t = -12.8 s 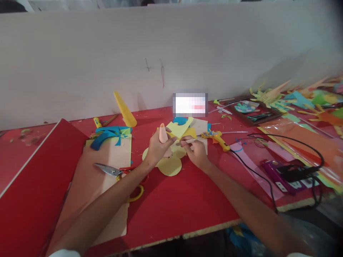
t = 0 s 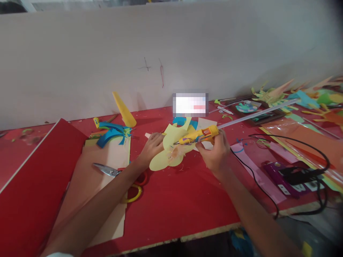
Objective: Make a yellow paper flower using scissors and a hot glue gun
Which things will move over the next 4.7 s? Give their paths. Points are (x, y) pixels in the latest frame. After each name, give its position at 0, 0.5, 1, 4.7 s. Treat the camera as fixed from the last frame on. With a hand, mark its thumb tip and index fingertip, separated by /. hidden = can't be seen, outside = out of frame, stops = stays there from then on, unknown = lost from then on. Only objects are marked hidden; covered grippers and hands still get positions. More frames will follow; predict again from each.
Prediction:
left hand: (170, 149)/(171, 145) (170, 151)/(173, 146) (169, 149)/(172, 146) (171, 145)/(171, 132)

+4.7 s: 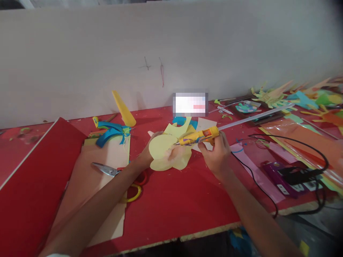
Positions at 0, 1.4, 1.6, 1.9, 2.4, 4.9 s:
yellow hot glue gun: (203, 136) (199, 136) (204, 135) (199, 138) (197, 138) (218, 128)
right hand: (201, 140)/(204, 135) (195, 139)/(203, 136) (197, 139)/(206, 137) (195, 141)/(203, 138) (195, 140)/(201, 141) (207, 134)/(217, 138)

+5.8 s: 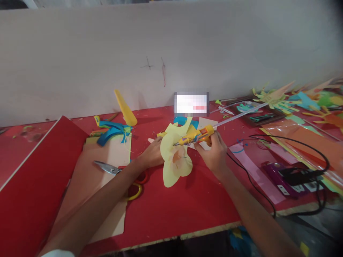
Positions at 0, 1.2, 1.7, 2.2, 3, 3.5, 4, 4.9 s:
left hand: (174, 153)/(176, 152) (177, 151)/(179, 147) (176, 149)/(179, 146) (175, 152)/(177, 147) (175, 151)/(178, 146) (175, 151)/(179, 146) (177, 152)/(179, 145) (177, 150)/(178, 141)

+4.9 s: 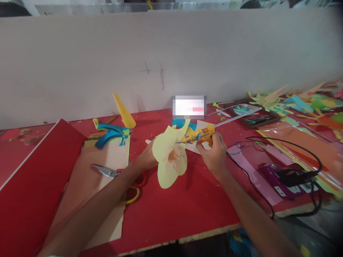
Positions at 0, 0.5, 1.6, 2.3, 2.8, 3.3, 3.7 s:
yellow paper flower with peach cone: (170, 156) (169, 156) (168, 156) (168, 156) (172, 155) (175, 151) (172, 155)
left hand: (175, 152)/(176, 144) (177, 154)/(179, 144) (172, 153)/(172, 145) (172, 153)/(172, 147) (169, 153)/(170, 151) (169, 156)/(168, 148) (166, 148)/(169, 147)

